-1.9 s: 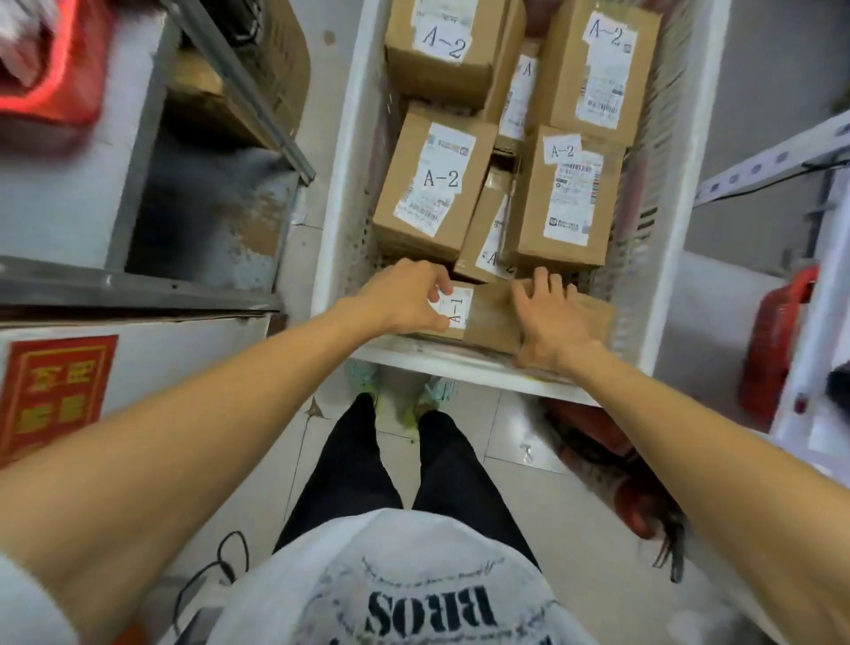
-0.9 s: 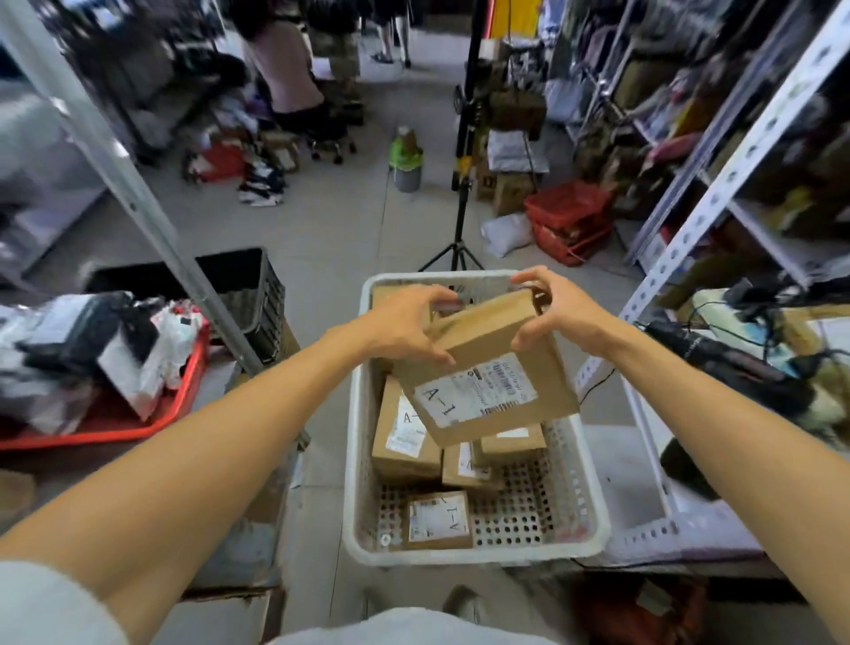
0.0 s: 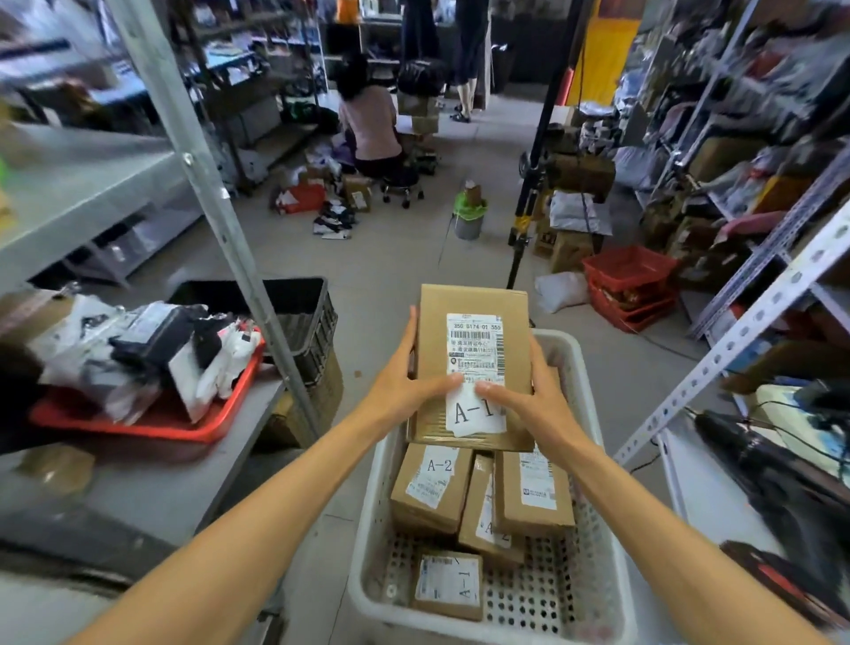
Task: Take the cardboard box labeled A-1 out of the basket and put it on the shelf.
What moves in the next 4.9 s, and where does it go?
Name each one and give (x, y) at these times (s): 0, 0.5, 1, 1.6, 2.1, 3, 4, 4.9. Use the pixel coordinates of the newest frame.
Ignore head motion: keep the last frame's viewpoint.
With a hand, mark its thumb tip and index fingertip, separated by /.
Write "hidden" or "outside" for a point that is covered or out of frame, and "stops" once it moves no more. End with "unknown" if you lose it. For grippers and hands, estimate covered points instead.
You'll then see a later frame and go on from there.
cardboard box labeled A-1: (473, 366) (506, 418) outside hidden hidden hidden hidden hidden
left hand: (462, 372)/(411, 306) (486, 429)/(465, 337) outside/(564, 505) unknown
right hand: (475, 392)/(508, 332) (498, 457)/(580, 393) outside unknown

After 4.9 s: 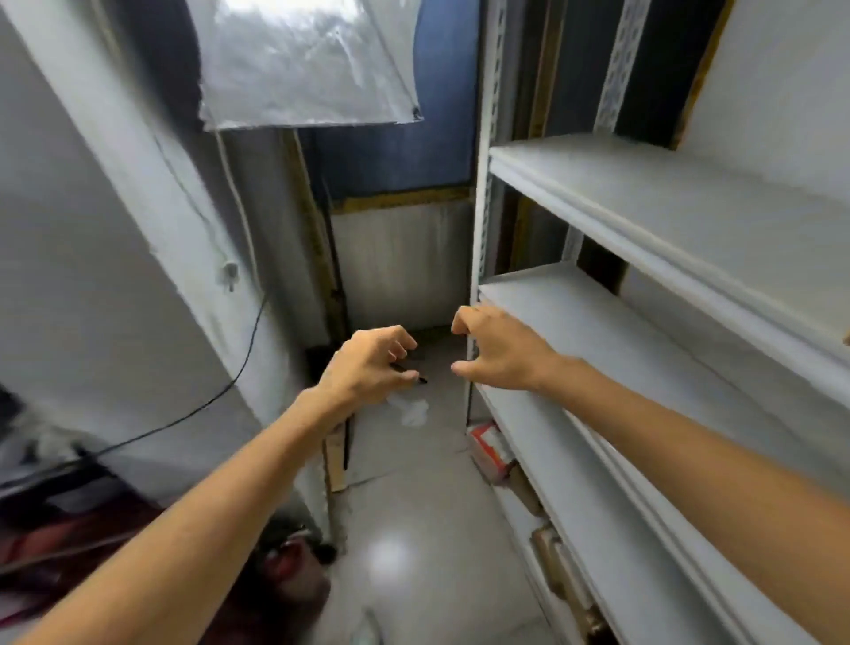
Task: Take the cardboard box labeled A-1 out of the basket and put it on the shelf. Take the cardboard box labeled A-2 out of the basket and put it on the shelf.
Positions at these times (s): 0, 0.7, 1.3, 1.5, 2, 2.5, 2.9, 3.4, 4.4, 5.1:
left hand: (418, 378)/(415, 350) outside unknown
right hand: (448, 360)/(452, 327) outside unknown

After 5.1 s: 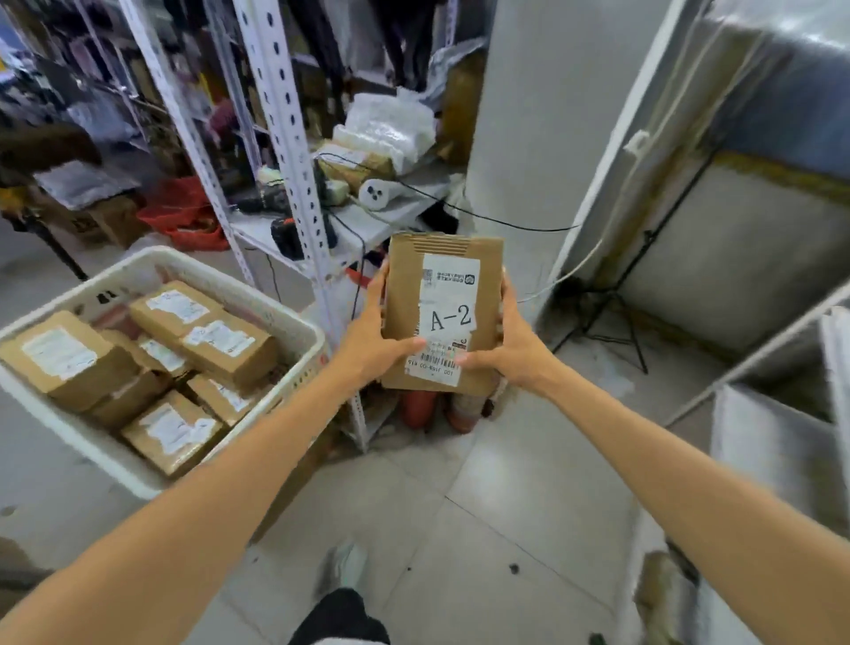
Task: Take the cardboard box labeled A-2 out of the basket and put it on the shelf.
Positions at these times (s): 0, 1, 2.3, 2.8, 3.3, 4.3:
cardboard box labeled A-2: (442, 314) outside outside outside outside hidden
left hand: (430, 337)/(387, 261) outside outside outside outside (331, 389)/(330, 367)
right hand: (449, 364)/(499, 270) outside outside outside outside (389, 377)/(389, 350)

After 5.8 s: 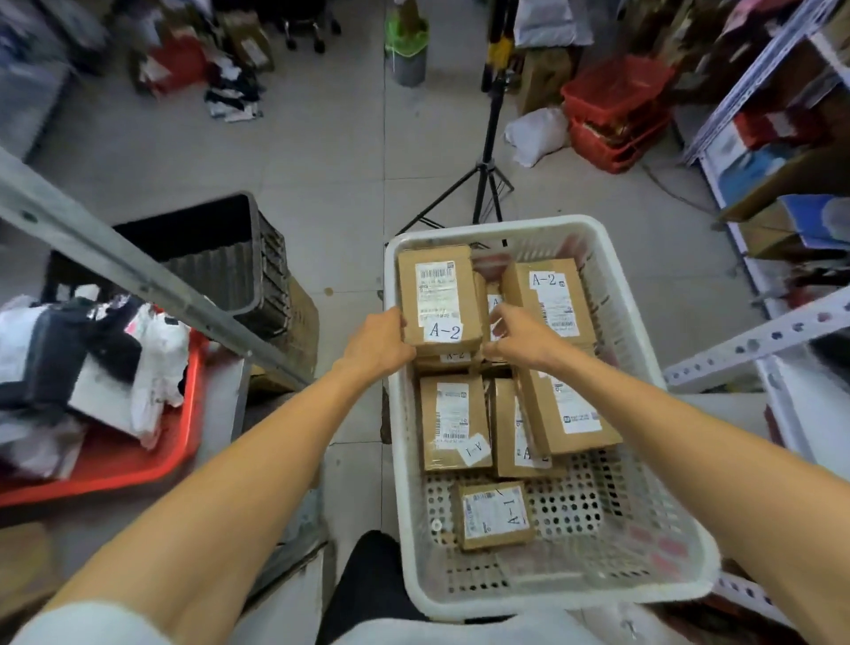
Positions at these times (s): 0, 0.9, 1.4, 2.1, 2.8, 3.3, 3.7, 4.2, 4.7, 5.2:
cardboard box labeled A-2: (440, 301) (461, 297) (478, 308) (514, 293) (651, 506) outside hidden hidden hidden hidden
left hand: (407, 348)/(404, 322) (450, 311)/(430, 277) (463, 334)/(435, 290) (505, 328)/(460, 254) (594, 555)/(563, 371) outside unknown
right hand: (480, 349)/(488, 322) (461, 319)/(492, 295) (479, 332)/(500, 301) (528, 340)/(546, 272) (627, 588)/(738, 460) outside unknown

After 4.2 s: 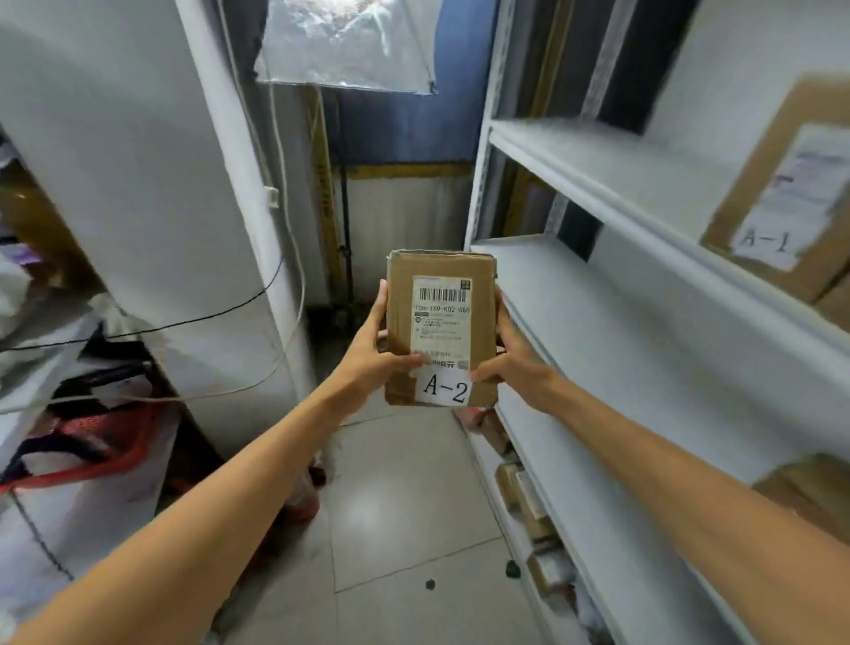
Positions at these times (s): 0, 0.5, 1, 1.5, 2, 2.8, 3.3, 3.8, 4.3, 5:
cardboard box labeled A-2: (441, 328) (581, 365) (656, 398) (676, 390) (688, 402) (690, 393) (672, 415) hidden hidden hidden
left hand: (429, 361)/(387, 281) (544, 390)/(551, 313) (615, 417)/(635, 355) (629, 411)/(660, 368) (648, 420)/(672, 385) (611, 414)/(625, 390) (443, 379)/(445, 356) (203, 460)/(188, 440) outside outside
right hand: (466, 376)/(481, 290) (580, 412)/(630, 360) (639, 441)/(701, 418) (658, 438)/(730, 429) (669, 447)/(762, 470) (643, 430)/(676, 429) (471, 402)/(481, 374) (244, 447)/(235, 403) (6, 644)/outside outside

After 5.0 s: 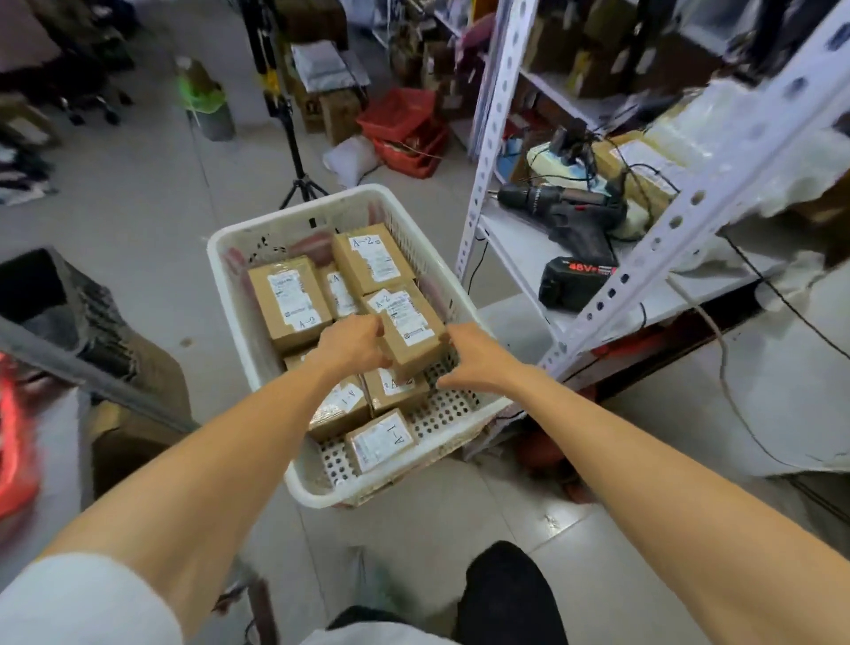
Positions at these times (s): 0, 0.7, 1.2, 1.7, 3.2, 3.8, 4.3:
cardboard box labeled A-2: (406, 323) (401, 317) (385, 331) (370, 344) (463, 373) outside outside
left hand: (396, 364)/(384, 329) (388, 329)/(373, 323) (391, 338)/(351, 336) (370, 364)/(328, 341) (450, 419)/(407, 285) outside outside
right hand: (439, 383)/(441, 342) (395, 323)/(412, 293) (380, 337)/(403, 318) (377, 358)/(388, 319) (459, 425)/(517, 327) outside outside

